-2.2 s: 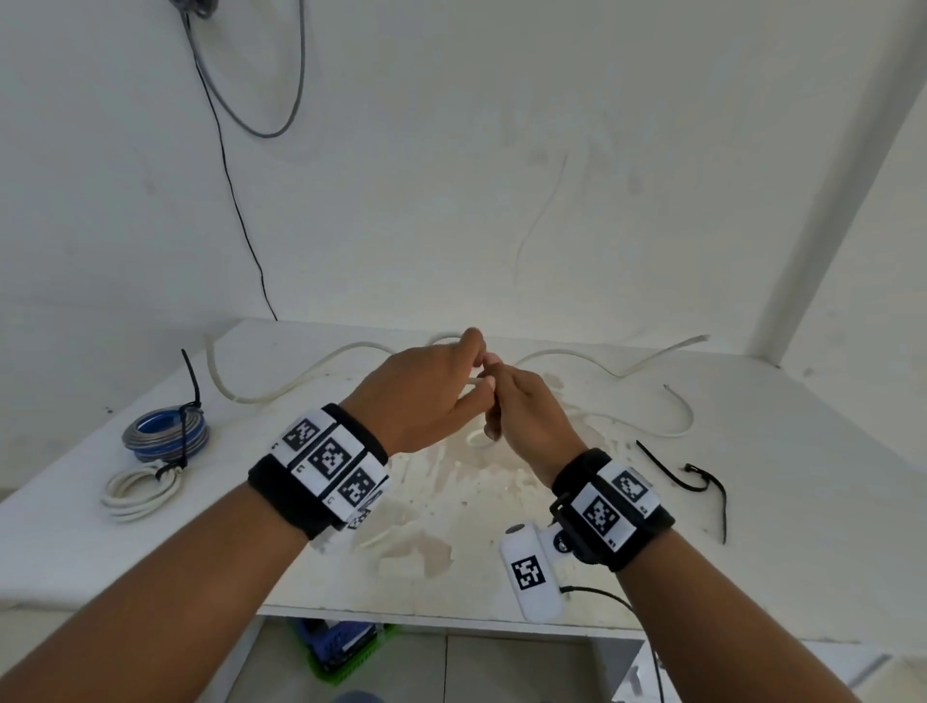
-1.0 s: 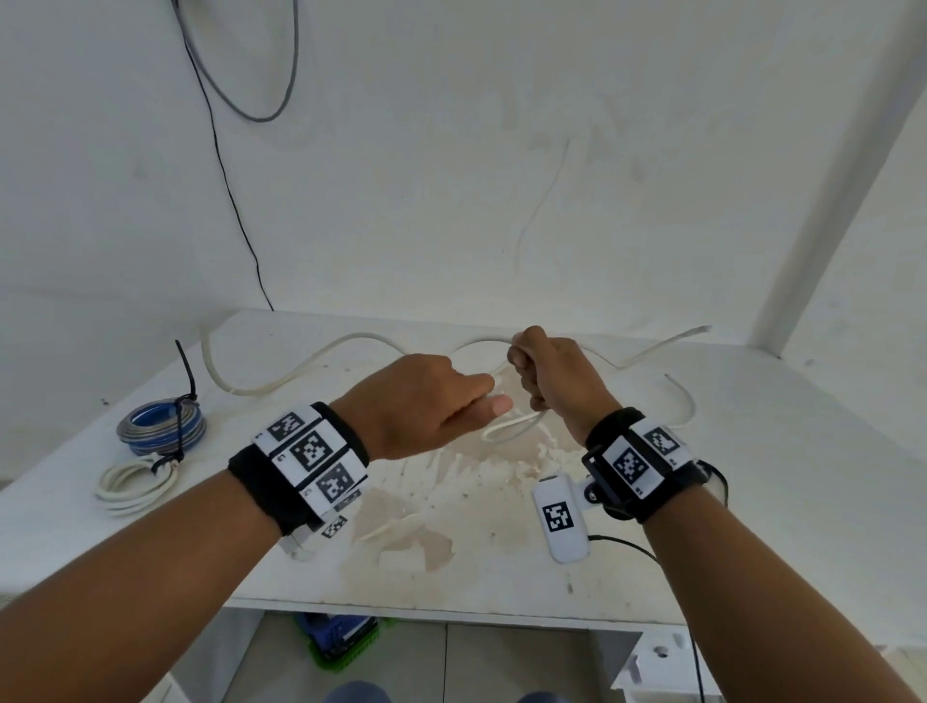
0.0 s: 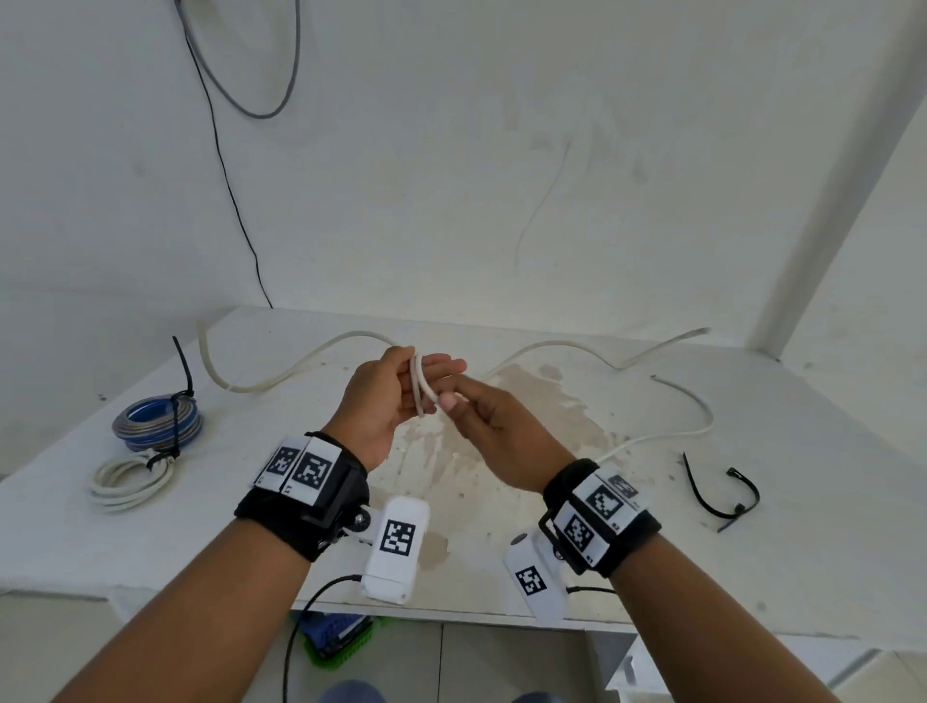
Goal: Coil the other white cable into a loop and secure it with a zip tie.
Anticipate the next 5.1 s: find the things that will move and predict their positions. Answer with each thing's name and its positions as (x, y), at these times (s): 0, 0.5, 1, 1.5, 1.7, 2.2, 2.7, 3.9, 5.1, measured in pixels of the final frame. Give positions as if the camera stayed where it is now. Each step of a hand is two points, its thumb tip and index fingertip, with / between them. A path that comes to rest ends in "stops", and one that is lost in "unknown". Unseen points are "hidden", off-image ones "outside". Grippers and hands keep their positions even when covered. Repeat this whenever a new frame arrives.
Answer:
white cable: (423, 384) (411, 396) (419, 423) (406, 413) (392, 411) (362, 401) (424, 430) (420, 417) (391, 417)
left hand: (407, 349)/(448, 360) (394, 356)/(432, 362) (427, 394)/(460, 434) (400, 400)/(426, 408) (375, 387)/(406, 398) (336, 378)/(354, 372) (404, 401)/(445, 420) (409, 401)/(436, 423) (381, 387)/(420, 394)
right hand: (450, 391)/(430, 401) (432, 414)/(442, 463) (461, 417)/(499, 418) (429, 380)/(417, 393) (407, 393)/(391, 400) (406, 426)/(401, 436) (457, 425)/(493, 428) (429, 392)/(432, 406) (411, 452)/(443, 470)

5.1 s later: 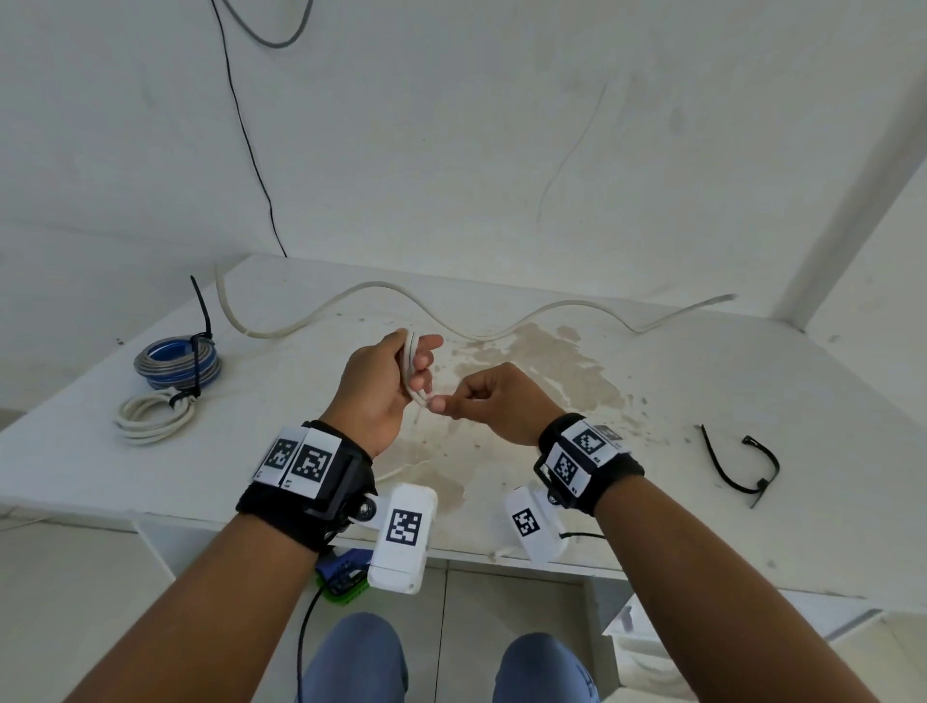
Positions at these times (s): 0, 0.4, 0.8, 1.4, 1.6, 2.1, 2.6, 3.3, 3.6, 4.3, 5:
white cable: (411, 365) (451, 396) (439, 374) (411, 349) (425, 353) (431, 384) (445, 386) (418, 379) (402, 393) (404, 383) (392, 396)
left hand: (402, 334)/(441, 343) (446, 378)/(476, 405) (429, 351)/(452, 381) (388, 318)/(436, 319) (401, 323)/(448, 325) (418, 370)/(455, 395) (431, 366)/(472, 395) (405, 364)/(441, 384) (393, 362)/(429, 377) (393, 358)/(428, 356) (370, 351)/(381, 366)
right hand: (431, 400)/(461, 420) (462, 380)/(487, 390) (469, 332)/(463, 365) (485, 361)/(487, 392) (487, 355)/(491, 385) (450, 329)/(462, 360) (481, 344)/(495, 376) (437, 346)/(447, 376) (420, 369)/(424, 406) (403, 390)/(406, 433) (449, 399)/(464, 413)

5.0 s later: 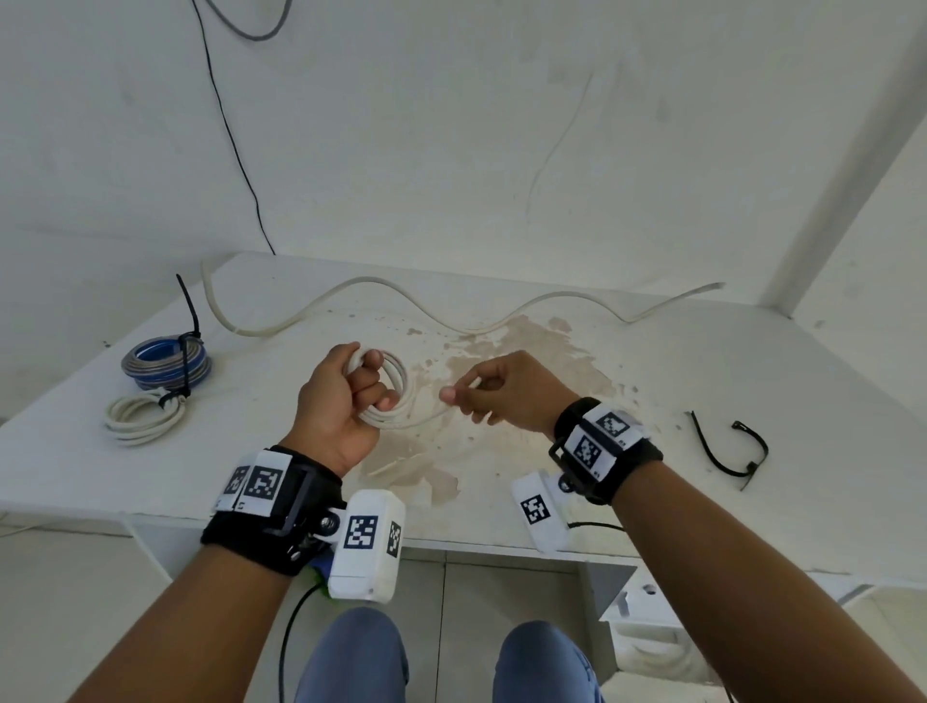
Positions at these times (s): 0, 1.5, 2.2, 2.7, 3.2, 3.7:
white cable: (384, 390) (426, 389) (439, 377) (428, 382) (429, 374) (426, 388)
left hand: (360, 346)/(371, 360) (398, 337)/(433, 385) (426, 369)/(428, 350) (415, 364)/(431, 368) (423, 354)/(436, 359) (416, 318)/(436, 350)
right hand: (441, 391)/(456, 405) (439, 361)/(423, 352) (458, 354)/(445, 349) (445, 359)/(434, 355) (449, 357)/(434, 355) (441, 365)/(428, 360)

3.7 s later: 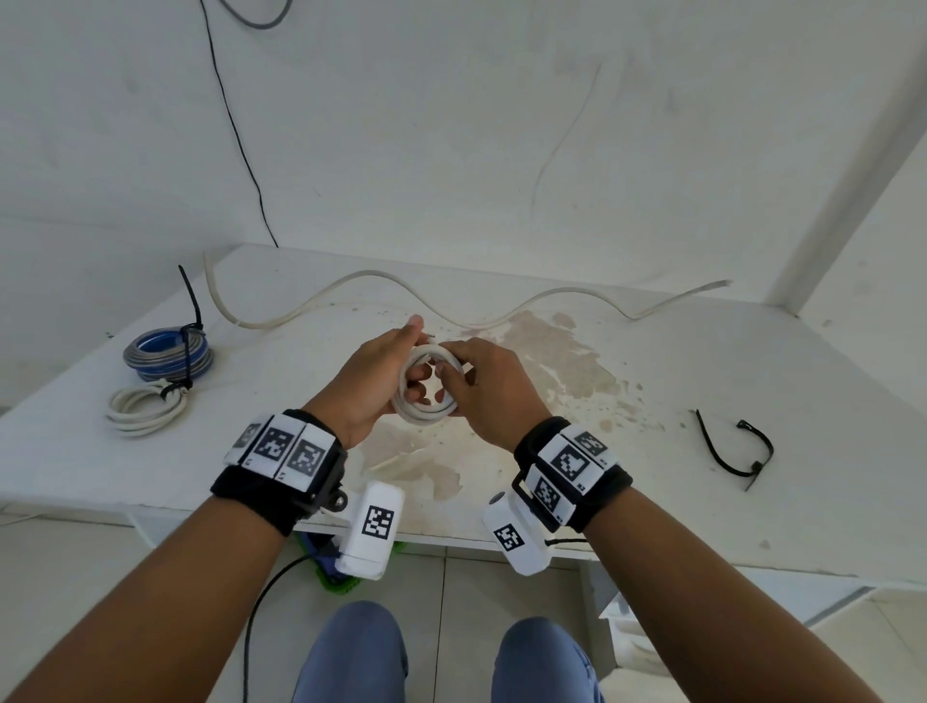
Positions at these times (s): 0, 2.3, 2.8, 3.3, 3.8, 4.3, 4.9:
white cable: (429, 383) (411, 381) (441, 379) (439, 381) (458, 392) stops
black zip tie: (718, 459) (572, 336) (467, 341) (442, 350) (461, 336) (465, 351) (470, 353)
left hand: (420, 312)/(439, 344) (412, 339)/(420, 350) (422, 328)/(433, 346) (417, 332)/(438, 356) (446, 337)/(465, 347) (450, 343)/(469, 352) (456, 343)/(472, 357)
right hand: (444, 360)/(431, 355) (577, 327)/(574, 324) (471, 338)/(478, 325) (461, 365)/(456, 359) (468, 328)/(459, 358) (466, 330)/(459, 361) (470, 330)/(466, 361)

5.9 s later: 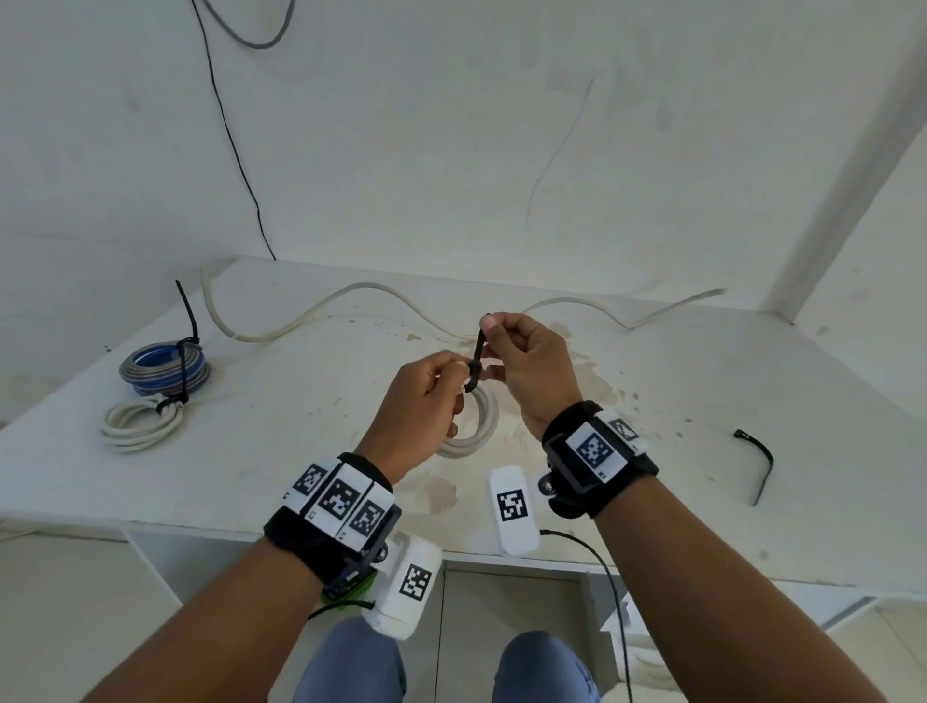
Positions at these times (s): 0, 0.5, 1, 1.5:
white cable: (469, 420) (487, 433) (469, 425) (444, 396)
black zip tie: (477, 362) (491, 378) (475, 377) (445, 355)
left hand: (457, 362)/(478, 379) (480, 373)/(489, 395) (447, 349)/(474, 379) (427, 360)/(436, 362)
right hand: (486, 321)/(482, 326) (483, 325)/(496, 343) (479, 328)/(479, 356) (466, 360)/(457, 378)

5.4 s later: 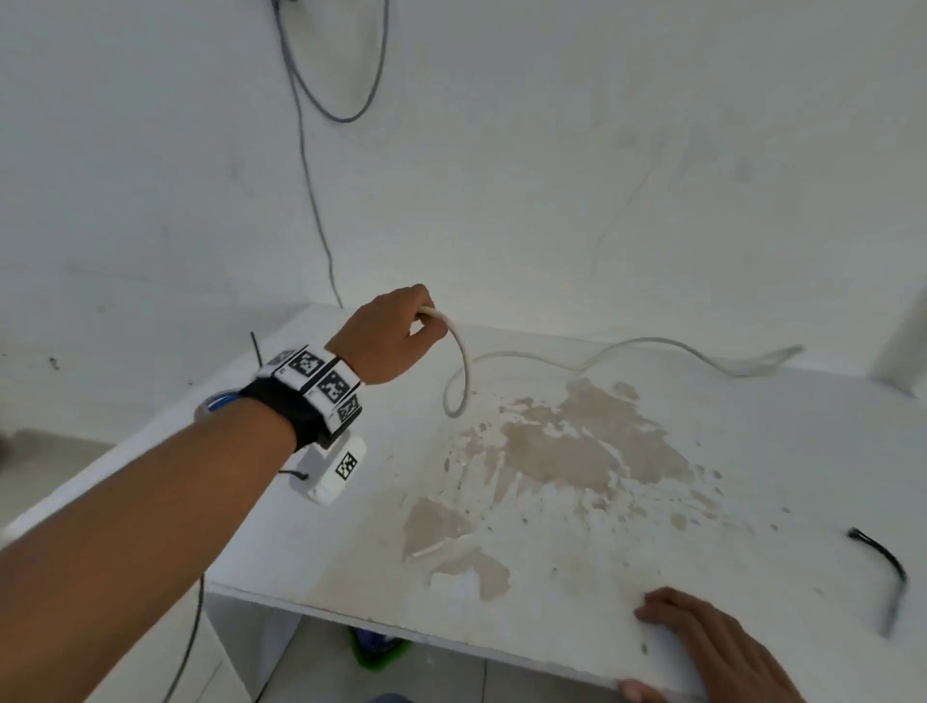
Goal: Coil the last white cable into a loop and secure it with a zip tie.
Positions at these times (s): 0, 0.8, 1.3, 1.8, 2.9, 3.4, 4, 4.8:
long white cable: (507, 355) (602, 356) (594, 366) (568, 369) (504, 424) (556, 483) (488, 406) (454, 431)
left hand: (443, 317)/(426, 324) (454, 296)/(482, 337) (542, 351)/(543, 398) (567, 430)/(539, 436) (450, 353)/(483, 372) (535, 423)/(511, 479) (472, 414)/(495, 459) (410, 395)/(445, 404)
right hand: (638, 676)/(656, 593) (601, 412)/(570, 452) (575, 400)/(547, 417) (566, 392)/(576, 448) (534, 434)/(577, 507) (584, 396)/(652, 438) (519, 393)/(519, 413) (483, 455)/(517, 470)

